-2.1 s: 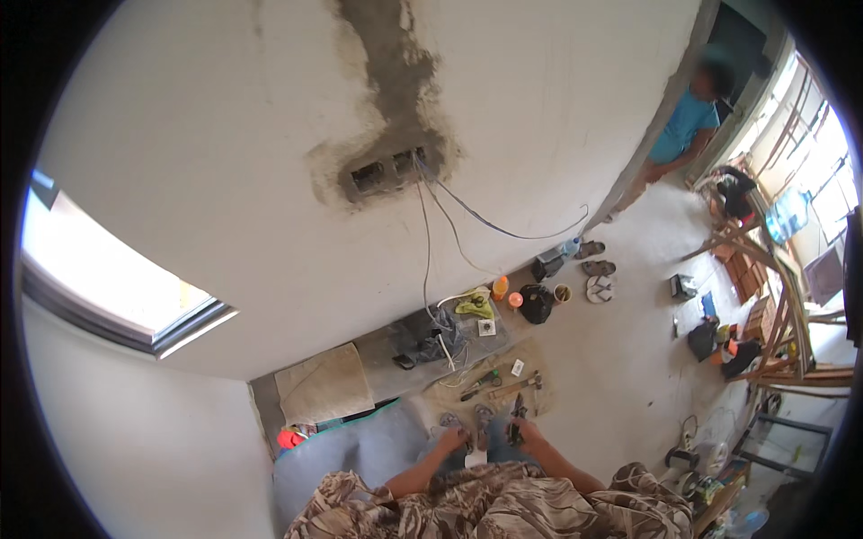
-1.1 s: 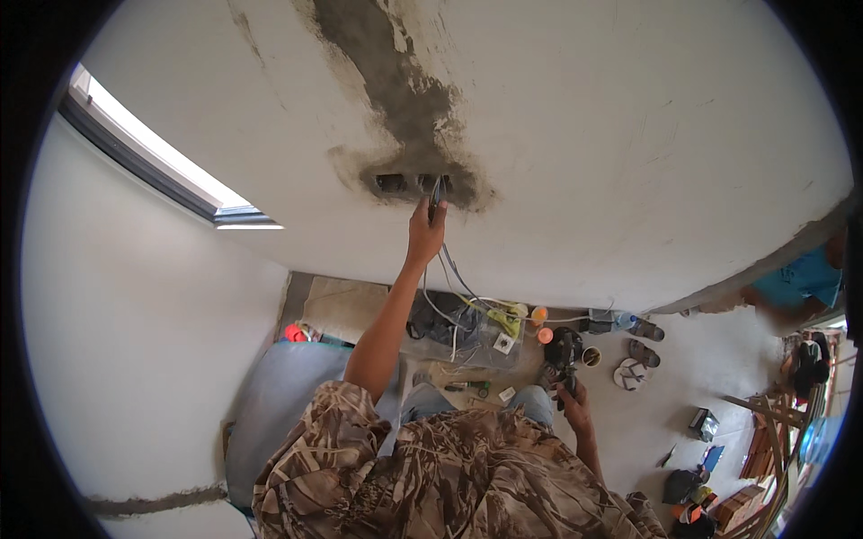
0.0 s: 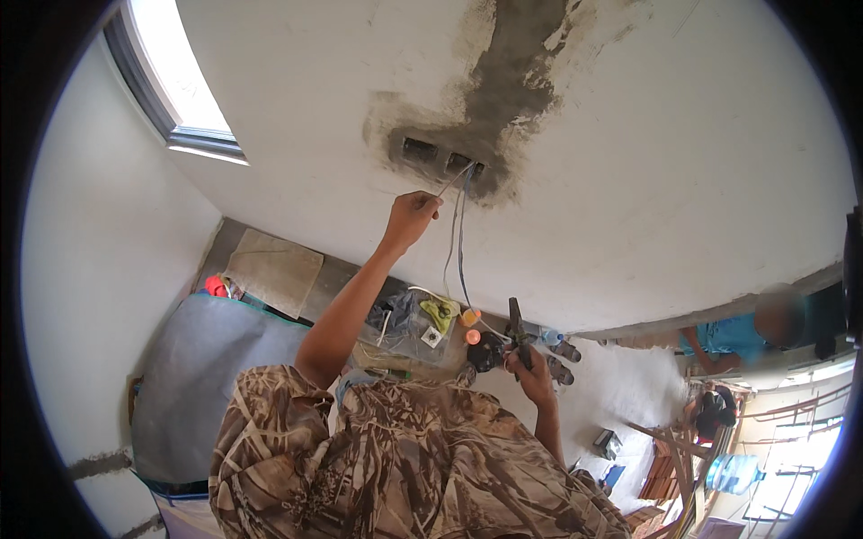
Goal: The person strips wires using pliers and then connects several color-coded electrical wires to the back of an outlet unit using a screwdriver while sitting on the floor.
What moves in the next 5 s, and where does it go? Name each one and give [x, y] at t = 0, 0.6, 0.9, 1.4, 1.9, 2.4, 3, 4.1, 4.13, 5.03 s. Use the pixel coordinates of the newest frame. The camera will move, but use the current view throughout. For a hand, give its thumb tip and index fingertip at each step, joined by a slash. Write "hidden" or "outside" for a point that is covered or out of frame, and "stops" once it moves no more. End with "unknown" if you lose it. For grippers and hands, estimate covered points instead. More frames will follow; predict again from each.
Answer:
dark pliers with green-black handles: [518, 334] [487, 246] [470, 226] [466, 217] [462, 213] [458, 238] [472, 373] [512, 223] [512, 223] [494, 219]
gray-brown wire: [442, 191] [363, 262] [367, 271] [374, 271] [374, 269] [352, 274] hidden hidden hidden hidden
blue wire: [461, 263] [461, 263] [461, 263] [461, 263] [461, 263] [461, 263] [461, 263] [490, 295] stops
left hand: [438, 201]/[438, 209] [425, 212]/[424, 214] [424, 217]/[426, 217] [429, 218]/[431, 220] [428, 220]/[430, 221] [408, 235]/[410, 233] [364, 331]/[364, 327] [471, 227]/[472, 230] [471, 230]/[474, 232] [480, 236]/[485, 238]
right hand: [512, 355]/[509, 350] [494, 268]/[503, 271] [477, 246]/[486, 248] [473, 233]/[482, 235] [470, 231]/[476, 229] [468, 254]/[476, 247] [469, 387]/[468, 393] [524, 240]/[531, 237] [524, 239]/[531, 236] [512, 230]/[519, 225]

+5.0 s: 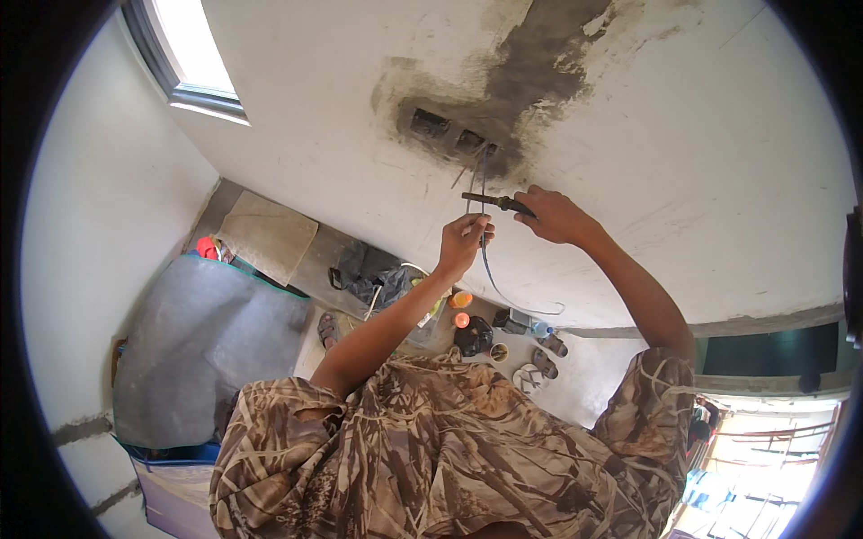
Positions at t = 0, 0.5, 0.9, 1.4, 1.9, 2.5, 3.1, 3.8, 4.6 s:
dark pliers with green-black handles: [502, 202] [515, 224] [517, 209] [495, 194] [493, 193] [480, 240] [431, 379] [393, 480] [369, 460]
blue wire: [492, 283] [443, 249] [448, 261] [455, 275] hidden hidden [364, 331] [377, 371] hidden
yellow-green wire: [469, 205] [462, 218] [469, 248] [471, 249] [470, 248] [442, 248] [377, 324] [385, 358] [402, 353]
left hand: [485, 218]/[489, 221] [458, 235]/[459, 241] [473, 211]/[476, 222] [478, 209]/[480, 221] [477, 209]/[480, 219] [439, 256]/[440, 263] [334, 293]/[339, 294] [362, 325]/[368, 330] [310, 406]/[291, 389]
right hand: [519, 216]/[526, 211] [532, 234]/[537, 229] [529, 228]/[537, 224] [511, 214]/[521, 209] [508, 210]/[516, 199] [488, 249]/[498, 245] [484, 432]/[478, 439] [383, 483]/[377, 485] [353, 468]/[353, 477]

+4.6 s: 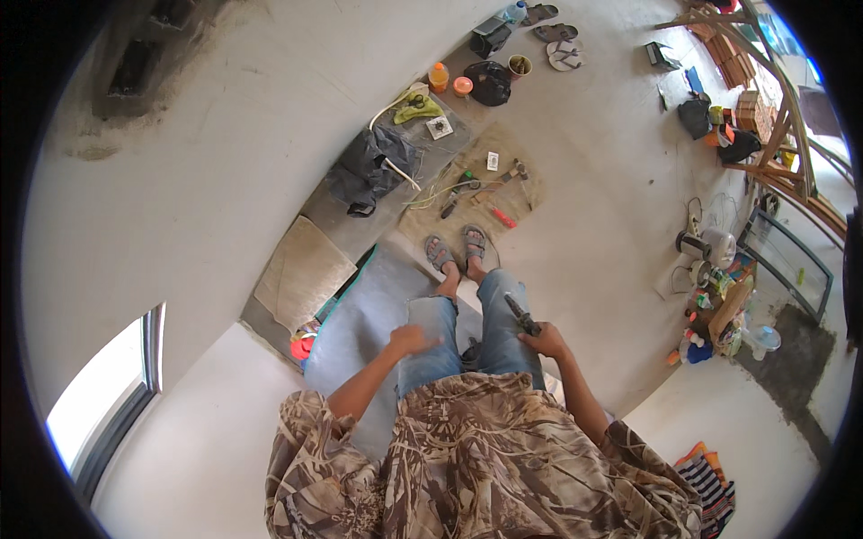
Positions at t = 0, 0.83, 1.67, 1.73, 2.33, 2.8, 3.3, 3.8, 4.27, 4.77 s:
dark pliers with green-black handles: [522, 317] [511, 290] [519, 199] [519, 194] [521, 161] [530, 161] [522, 169] stops
left hand: [438, 335]/[417, 341] [434, 326]/[417, 336] [418, 242]/[422, 256] [417, 237]/[422, 250] [403, 236]/[403, 237] [395, 245]/[394, 243] [394, 238]/[393, 240] [396, 233]/[394, 236] [394, 227]/[392, 225] unknown
right hand: [521, 337]/[532, 341] [507, 288]/[511, 301] [501, 226]/[506, 222] [504, 218]/[510, 213] [513, 169]/[523, 163] [531, 171]/[539, 166] [478, 208]/[472, 209] [487, 175]/[496, 156] [492, 158]/[498, 150] [513, 157]/[487, 155]

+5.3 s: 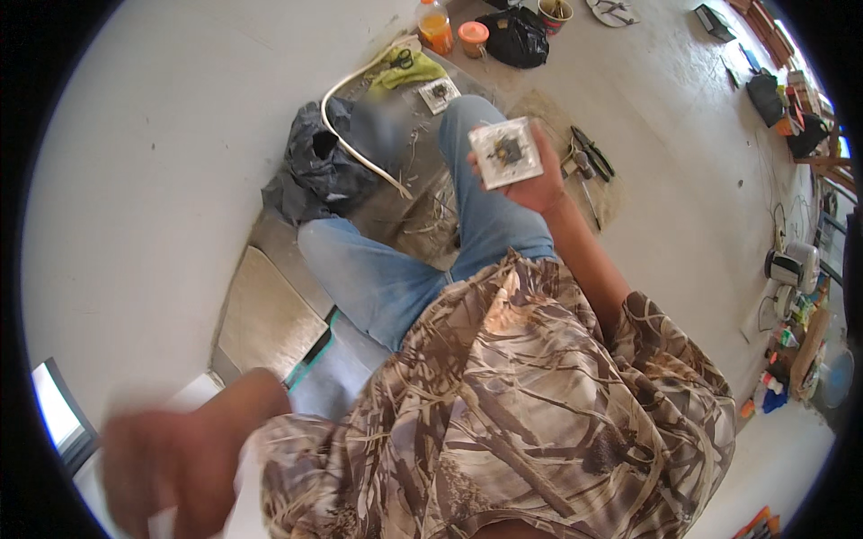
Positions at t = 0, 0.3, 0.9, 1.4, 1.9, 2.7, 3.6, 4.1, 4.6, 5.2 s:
white square outlet unit: [506, 152] [470, 184] [443, 200] [428, 210] [371, 235] [385, 238] [382, 226] [393, 223] [354, 211] [311, 234]
left hand: [151, 523]/[136, 531] [472, 174]/[442, 130] [415, 201]/[405, 177] [399, 211]/[392, 198] [365, 223]/[387, 203] [381, 226]/[412, 212] unknown
right hand: [539, 119]/[476, 130] [481, 149]/[438, 165] [470, 154]/[419, 178] [444, 170]/[417, 198] [423, 199]/[407, 192] [398, 200]/[396, 205] [404, 185]/[395, 190] [415, 183]/[405, 188] [388, 175]/[380, 178] [351, 246]/[336, 207]

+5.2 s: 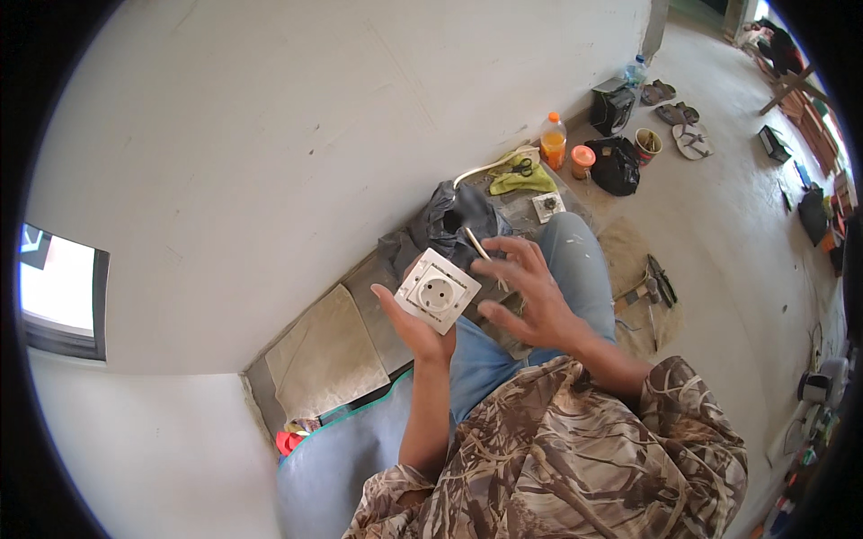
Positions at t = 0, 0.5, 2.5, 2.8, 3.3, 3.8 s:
white square outlet unit: [437, 291] [437, 293] [520, 275] [499, 266] [497, 272] [492, 282]
left hand: [371, 289]/[421, 255] [373, 289]/[427, 257] outside/[105, 495] [428, 286]/[432, 250] [483, 297]/[469, 265] [487, 300]/[473, 270]
right hand: [483, 307]/[479, 273] [461, 333]/[449, 303] [526, 314]/[524, 228] [502, 281]/[505, 244] [497, 283]/[507, 253] [491, 292]/[500, 266]

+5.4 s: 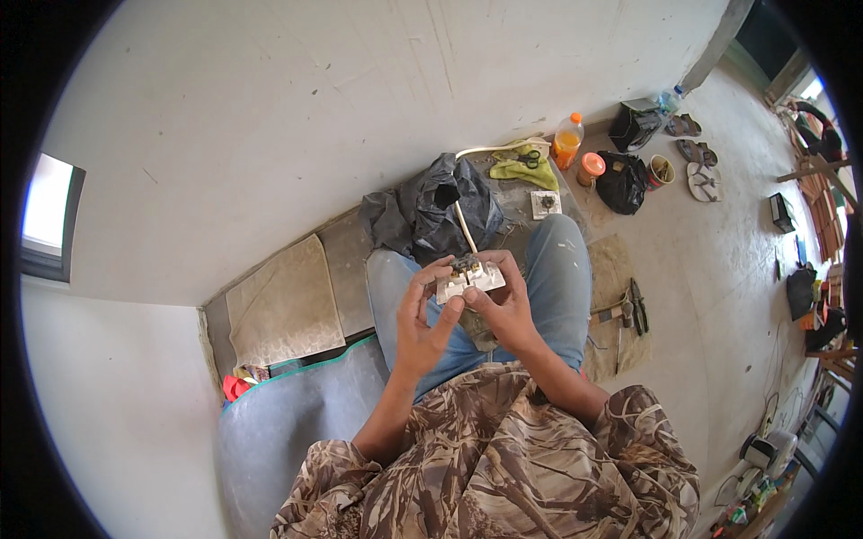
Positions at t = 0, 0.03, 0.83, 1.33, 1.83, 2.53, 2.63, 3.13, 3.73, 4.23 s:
white square outlet unit: [469, 279] [469, 279] [474, 286] [469, 309] [423, 341] [411, 303] [413, 303] [397, 303] stops
left hand: [461, 299]/[448, 270] [459, 299]/[447, 270] [466, 307]/[450, 275] [448, 302]/[445, 299] [410, 322]/[425, 322] [393, 292]/[406, 289] [395, 293]/[408, 290] [389, 293]/[387, 288] stops
right hand: [467, 291]/[477, 261] [466, 291]/[477, 261] [485, 296]/[477, 261] [458, 312]/[464, 287] [439, 351]/[442, 314] [457, 368]/[463, 359] [457, 367]/[463, 357] [458, 366]/[461, 354] [515, 295]/[519, 289] [515, 280]/[520, 286]

